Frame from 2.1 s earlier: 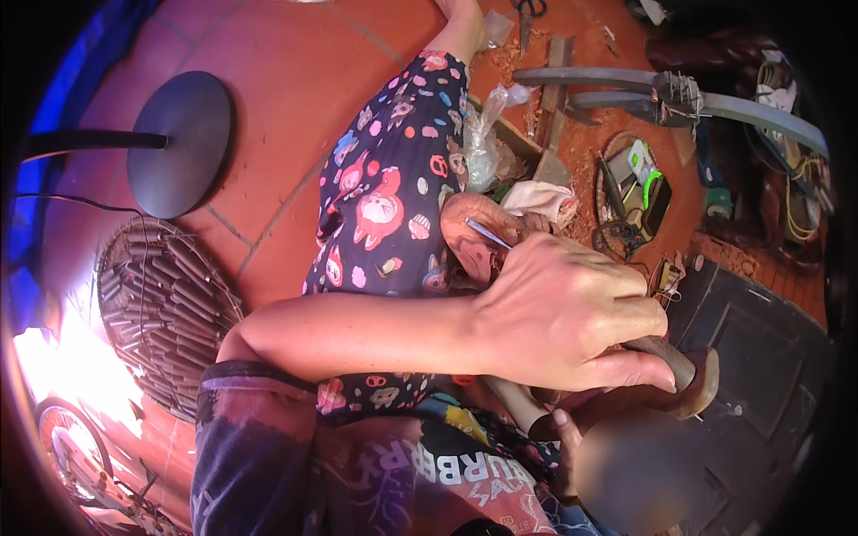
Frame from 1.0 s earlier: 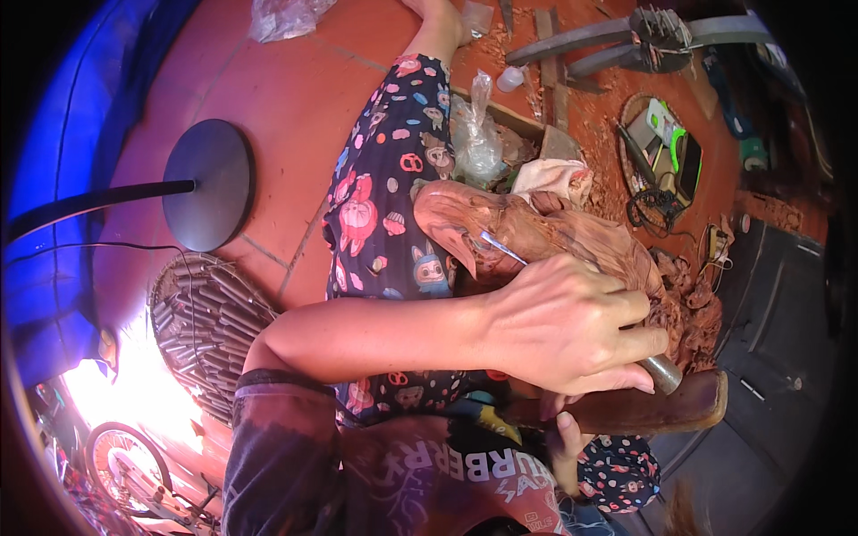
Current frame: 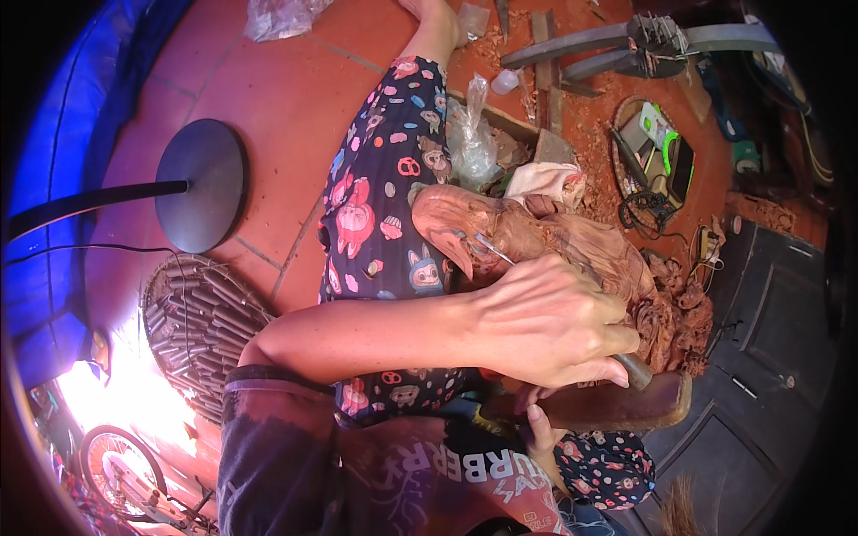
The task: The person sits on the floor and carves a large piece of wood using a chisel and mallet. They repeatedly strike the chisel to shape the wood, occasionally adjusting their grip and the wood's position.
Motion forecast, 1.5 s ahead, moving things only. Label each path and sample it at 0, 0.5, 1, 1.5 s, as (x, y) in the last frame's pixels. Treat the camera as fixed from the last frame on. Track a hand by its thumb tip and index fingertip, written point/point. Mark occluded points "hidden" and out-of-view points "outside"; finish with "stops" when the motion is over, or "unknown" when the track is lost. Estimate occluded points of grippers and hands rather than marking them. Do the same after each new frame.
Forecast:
narrow chisel with shiny blade: (505, 259) (496, 256) (489, 258) (485, 255)
flat wooden mallet: (603, 406) (590, 404) (577, 418) (574, 399)
left hand: (612, 381)/(621, 343) (593, 381)/(600, 342) (579, 393)/(581, 357) (577, 388)/(585, 351)
right hand: (538, 399)/(562, 372) (510, 399)/(532, 370) (514, 387)/(536, 360) (517, 383)/(538, 357)

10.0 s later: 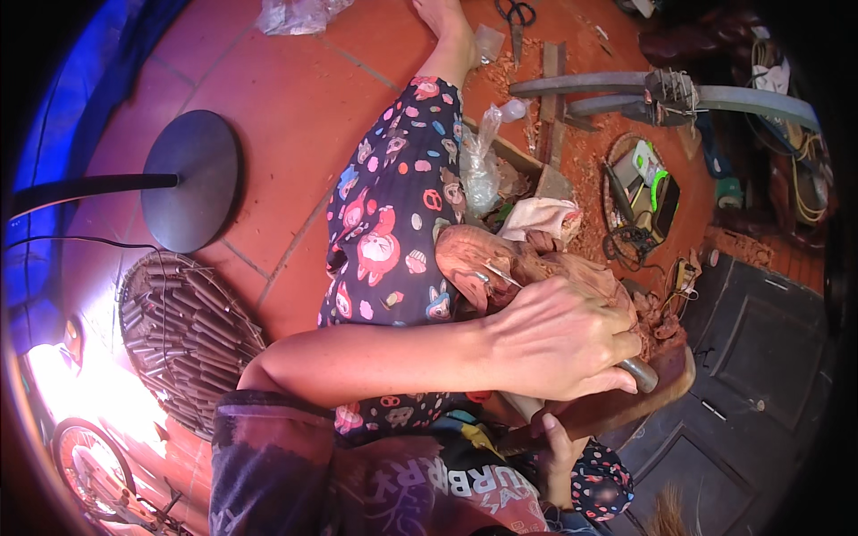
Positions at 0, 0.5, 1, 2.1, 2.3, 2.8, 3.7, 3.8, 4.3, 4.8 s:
narrow chisel with shiny blade: (515, 281) (515, 278) (517, 275) (510, 275) (511, 268) (504, 256) (526, 289) (524, 286) (520, 275) (515, 268)
flat wooden mallet: hidden (625, 410) (651, 414) (680, 399) (702, 396) (714, 382) (678, 417) (679, 423) (694, 409) (706, 399)
left hand: (622, 390)/(617, 349) (638, 384)/(634, 341) (653, 370)/(647, 325) (673, 363)/(672, 307) (693, 344)/(671, 293) (702, 304)/(680, 256) (643, 393)/(628, 355) (647, 388)/(631, 348) (668, 373)/(666, 319) (676, 352)/(672, 302)

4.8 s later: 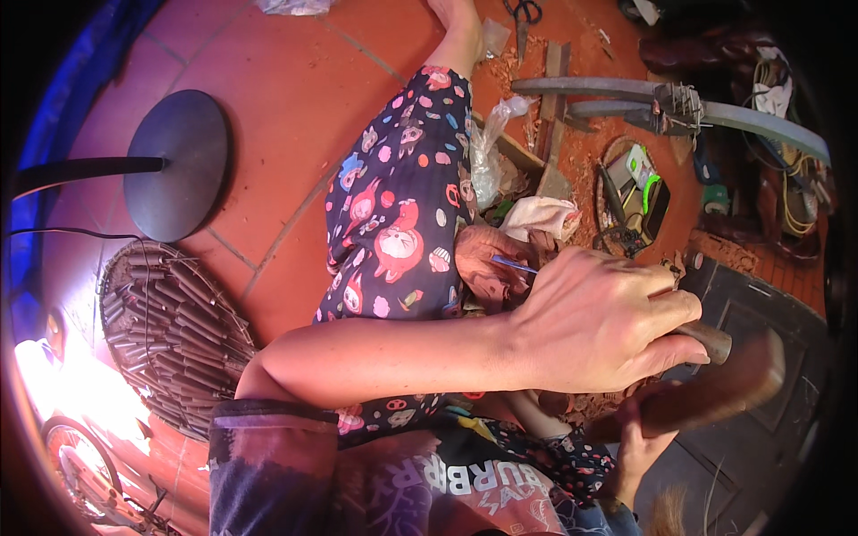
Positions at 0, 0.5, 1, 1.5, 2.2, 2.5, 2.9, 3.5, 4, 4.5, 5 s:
narrow chisel with shiny blade: (528, 269) (525, 259) (510, 253) (524, 301) (524, 286) (526, 284) (525, 281) (525, 303) (514, 296) (513, 285) (518, 280)
flat wooden mallet: (697, 398) (710, 380) (701, 361) (639, 405) (624, 426) (630, 431) (638, 430) (651, 429) (573, 445) (558, 454) (557, 447)
left hand: (681, 356)/(678, 308) (705, 324)/(692, 278) (699, 337)/(689, 288) (596, 412)/(603, 377) (622, 411)/(630, 374) (635, 412)/(642, 373) (649, 415)/(659, 368) (609, 434)/(625, 387) (519, 424)/(520, 392) (524, 417)/(521, 382) (550, 427)/(538, 384)
right hand: (631, 406)/(658, 382) (644, 400)/(676, 370) (642, 405)/(666, 377) (585, 455)/(591, 404) (558, 438)/(575, 397) (565, 433)/(584, 393) (579, 423)/(598, 384) (567, 431)/(583, 391) (519, 447)/(535, 408) (521, 420)/(537, 384) (522, 419)/(539, 382)

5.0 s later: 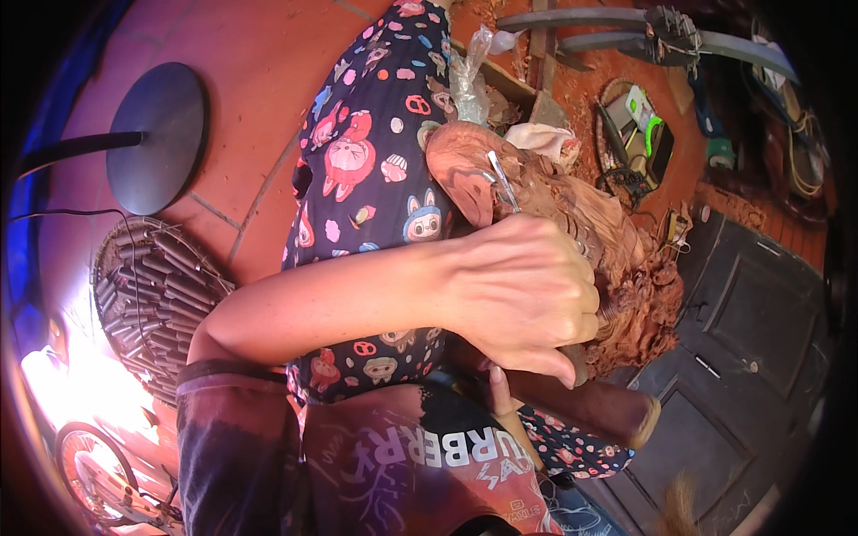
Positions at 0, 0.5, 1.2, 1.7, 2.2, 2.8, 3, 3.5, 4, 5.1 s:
narrow chisel with shiny blade: (512, 200) (520, 194) (509, 182) (522, 187) (509, 171) (509, 343) (508, 340) (539, 320) (177, 271) hidden
flat wooden mallet: (570, 401) (584, 390) (612, 389) (607, 412) (627, 388) (598, 355) (593, 366) (635, 390) (578, 382) (543, 377)
left hand: (562, 374)/(545, 321) (587, 384)/(566, 327) (614, 371)/(598, 312) (608, 384)/(592, 321) (656, 370)/(618, 301) (546, 373)/(571, 326) (536, 374)/(572, 327) (599, 402)/(627, 355) (185, 293)/(184, 271) (174, 286)/(170, 284)
right hand: (529, 368)/(545, 327) (547, 367)/(563, 326) (561, 377)/(578, 337) (569, 374)/(584, 336) (565, 385)/(580, 346) (513, 384)/(529, 345) (509, 397)/(516, 348) (529, 389)/(540, 351) (495, 401)/(518, 382) (502, 398)/(527, 376)

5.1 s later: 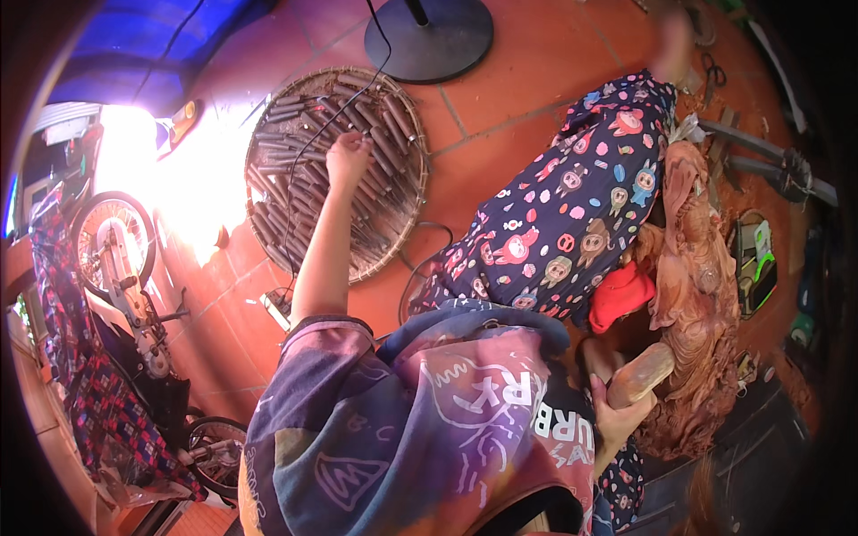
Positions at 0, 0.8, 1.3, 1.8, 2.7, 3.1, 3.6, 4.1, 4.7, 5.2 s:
flat wooden mallet: (635, 379) (572, 393) (647, 440) (650, 417) (654, 411) (654, 409) (657, 407) (649, 414) (659, 412) (677, 392)
chisel with wide dark blade: (357, 138) (329, 192) (617, 222) (681, 224) (684, 214) (693, 218) (689, 215) (677, 209) (690, 207) (687, 206)
left hand: (368, 141)/(361, 139) (340, 188)/(326, 196) (608, 248)/(638, 224) (700, 346)/(688, 305) (694, 329)/(678, 280) (705, 347)/(698, 303) (696, 331)/(690, 296) (681, 337)/(674, 280) (688, 326)/(677, 273) (679, 316)/(670, 267)
right hand: (595, 383)/(623, 373) (588, 400)/(610, 384) (669, 401)/(693, 409) (673, 397)/(690, 393) (672, 391)/(689, 384) (671, 388)/(689, 384) (670, 376)/(689, 381) (671, 391)/(689, 391) (676, 391)/(697, 389) (704, 357)/(720, 377)

